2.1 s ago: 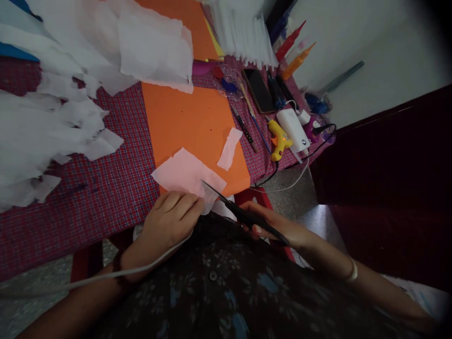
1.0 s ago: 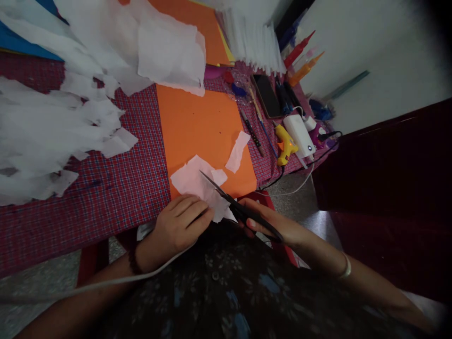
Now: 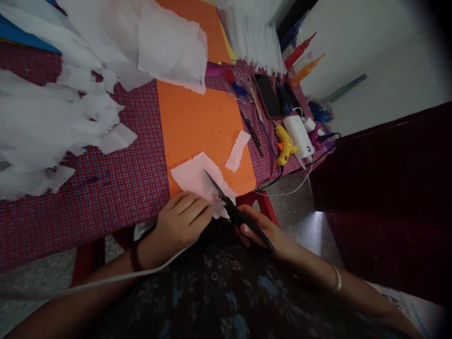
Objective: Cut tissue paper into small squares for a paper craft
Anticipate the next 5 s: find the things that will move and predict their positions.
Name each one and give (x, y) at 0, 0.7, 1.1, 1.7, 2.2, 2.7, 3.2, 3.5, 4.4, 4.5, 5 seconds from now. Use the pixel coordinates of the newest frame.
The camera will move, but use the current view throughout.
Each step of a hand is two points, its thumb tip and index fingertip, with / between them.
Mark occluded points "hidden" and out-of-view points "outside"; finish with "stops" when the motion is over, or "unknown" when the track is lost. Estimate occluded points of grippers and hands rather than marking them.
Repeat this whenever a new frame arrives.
black-handled scissors: (234, 210) (233, 201) (229, 197) (223, 188) (261, 143) (258, 208) (259, 211) (261, 211) (243, 211) (242, 210) (246, 212)
white tissue paper sheet: (201, 182) (204, 185) (204, 186) (203, 184) (201, 190) (202, 191) (199, 190) (195, 186) (186, 173) stops
left hand: (206, 212)/(213, 210) (196, 210)/(200, 190) (196, 208)/(199, 191) (195, 207)/(200, 189) (189, 205)/(195, 190) (187, 164)/(187, 168) (187, 164)/(186, 159) (182, 161)/(179, 162) (184, 211)/(191, 199) (184, 212)/(191, 199) (204, 205)/(207, 205)
right hand: (238, 226)/(232, 221) (240, 214)/(232, 212) (233, 212)/(233, 211) (226, 203)/(232, 204) (292, 161)/(254, 158) (277, 227)/(253, 213) (276, 230)/(254, 218) (276, 228)/(255, 217) (257, 229)/(242, 222) (259, 229)/(245, 223) (264, 229)/(247, 225)

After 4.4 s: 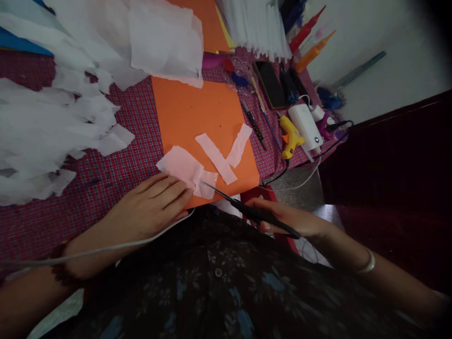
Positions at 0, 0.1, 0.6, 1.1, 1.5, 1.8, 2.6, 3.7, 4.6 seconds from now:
black-handled scissors: (245, 209) (245, 208) (249, 210) (242, 211) (243, 212) (242, 214) (257, 232) (262, 231) (252, 223)
white tissue paper sheet: (187, 171) (188, 173) (189, 172) (188, 172) (195, 173) (197, 178) (197, 175) (199, 180) (200, 180)
left hand: (186, 210)/(192, 197) (185, 211)/(193, 197) (206, 204)/(209, 203) (203, 204)/(212, 202) (207, 205)/(213, 205) (214, 211)/(221, 208) (213, 205)/(218, 205) (210, 206)/(214, 210) (212, 210)/(218, 212)
right hand: (259, 228)/(245, 220) (262, 228)/(248, 221) (267, 227)/(251, 222) (252, 230)/(241, 221) (257, 230)/(246, 228) (251, 234)/(241, 228) (280, 258)/(247, 233) (290, 252)/(263, 246) (273, 242)/(255, 242)

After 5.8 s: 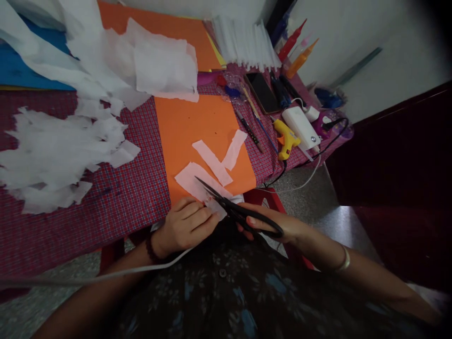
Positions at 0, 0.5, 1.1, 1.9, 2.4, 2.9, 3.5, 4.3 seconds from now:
black-handled scissors: (234, 209) (226, 204) (227, 205) (223, 149) (215, 138) (227, 133) (225, 137) (117, 148)
white tissue paper sheet: (202, 186) (203, 187) (203, 188) (182, 120) (181, 116) (167, 111) (119, 85) (32, 111)
left hand: (211, 217)/(218, 219) (213, 220)/(220, 222) (210, 221)/(211, 207) (181, 116)/(176, 129) (181, 111)/(183, 125) (168, 106)/(164, 108) (121, 79)/(112, 67) (20, 112)/(1, 89)
right hand: (246, 222)/(237, 225) (235, 216)/(222, 215) (237, 221)/(223, 215) (240, 161)/(224, 170) (228, 149)/(219, 159) (242, 143)/(223, 154) (234, 151)/(217, 149) (111, 176)/(137, 163)

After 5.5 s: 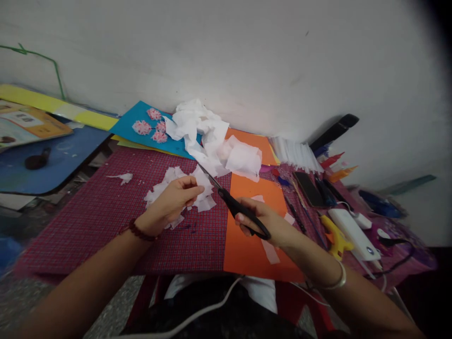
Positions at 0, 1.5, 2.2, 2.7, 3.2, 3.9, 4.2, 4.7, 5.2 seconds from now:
black-handled scissors: (231, 202) (224, 209) (227, 216) (226, 210) (232, 216) (226, 215) (228, 213) (278, 210) (321, 250)
white tissue paper sheet: (201, 185) (193, 187) (198, 190) (192, 191) (193, 189) (194, 194) (190, 188) hidden hidden
left hand: (207, 189)/(198, 192) (198, 189)/(191, 195) (196, 189)/(190, 193) (195, 183)/(196, 187) (195, 193)/(194, 171) (195, 200)/(200, 176) (192, 195)/(190, 196) (189, 180)/(186, 173) (250, 201)/(250, 195)
right hand: (234, 217)/(234, 216) (234, 222)/(228, 224) (226, 233)/(217, 218) (227, 224)/(223, 217) (237, 234)/(225, 218) (228, 232)/(222, 220) (241, 225)/(232, 227) (301, 227)/(270, 227) (346, 274)/(307, 254)

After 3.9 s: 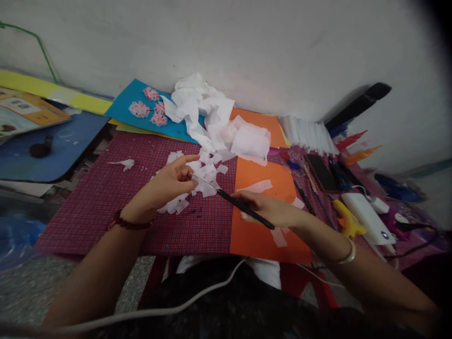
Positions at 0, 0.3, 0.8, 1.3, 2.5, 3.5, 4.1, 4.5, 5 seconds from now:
black-handled scissors: (232, 200) (234, 198) (289, 195) (334, 235) (241, 202) (228, 203) (228, 203) (226, 204) (231, 198)
white tissue strip: (254, 188) (254, 188) (254, 188) (260, 189) (211, 178) (187, 182) (183, 188) (185, 189) (181, 185)
left hand: (199, 185)/(203, 160) (196, 180)/(193, 181) (191, 165)/(188, 157) (257, 185)/(257, 180) (212, 183)/(204, 181) (190, 184)/(187, 185) (190, 186)/(183, 193) (194, 190)/(189, 197) (184, 185)/(177, 185)
right hand: (234, 217)/(227, 205) (248, 211)/(238, 212) (316, 213)/(279, 212) (361, 260)/(317, 239) (246, 221)/(231, 203) (246, 219)/(224, 210) (241, 223)/(222, 208) (231, 224)/(219, 207) (245, 212)/(231, 209)

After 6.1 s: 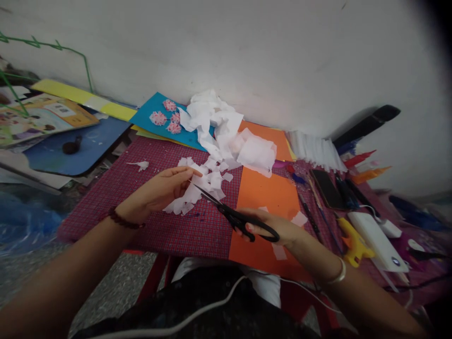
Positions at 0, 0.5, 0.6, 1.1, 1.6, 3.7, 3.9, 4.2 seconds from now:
black-handled scissors: (231, 215) (229, 213) (229, 213) (234, 213) (227, 209) (345, 266) (326, 263) (266, 239)
long white tissue strip: (279, 251) (279, 251) (279, 251) (279, 251) (279, 251) (286, 235) (286, 202) (233, 192)
white tissue strip: (192, 189) (194, 190) (194, 190) (200, 193) (202, 196) hidden hidden hidden
left hand: (198, 175)/(199, 177) (201, 200)/(208, 166) (200, 199)/(208, 169) (206, 197)/(198, 201) (210, 200)/(197, 207) (270, 226)/(271, 226) (270, 212)/(268, 209) (224, 204)/(221, 200)
right hand: (245, 231)/(229, 225) (247, 231)/(228, 226) (248, 231)/(227, 226) (257, 230)/(231, 222) (247, 221)/(234, 233) (382, 307)/(346, 300) (352, 306)/(300, 254) (288, 269)/(253, 238)

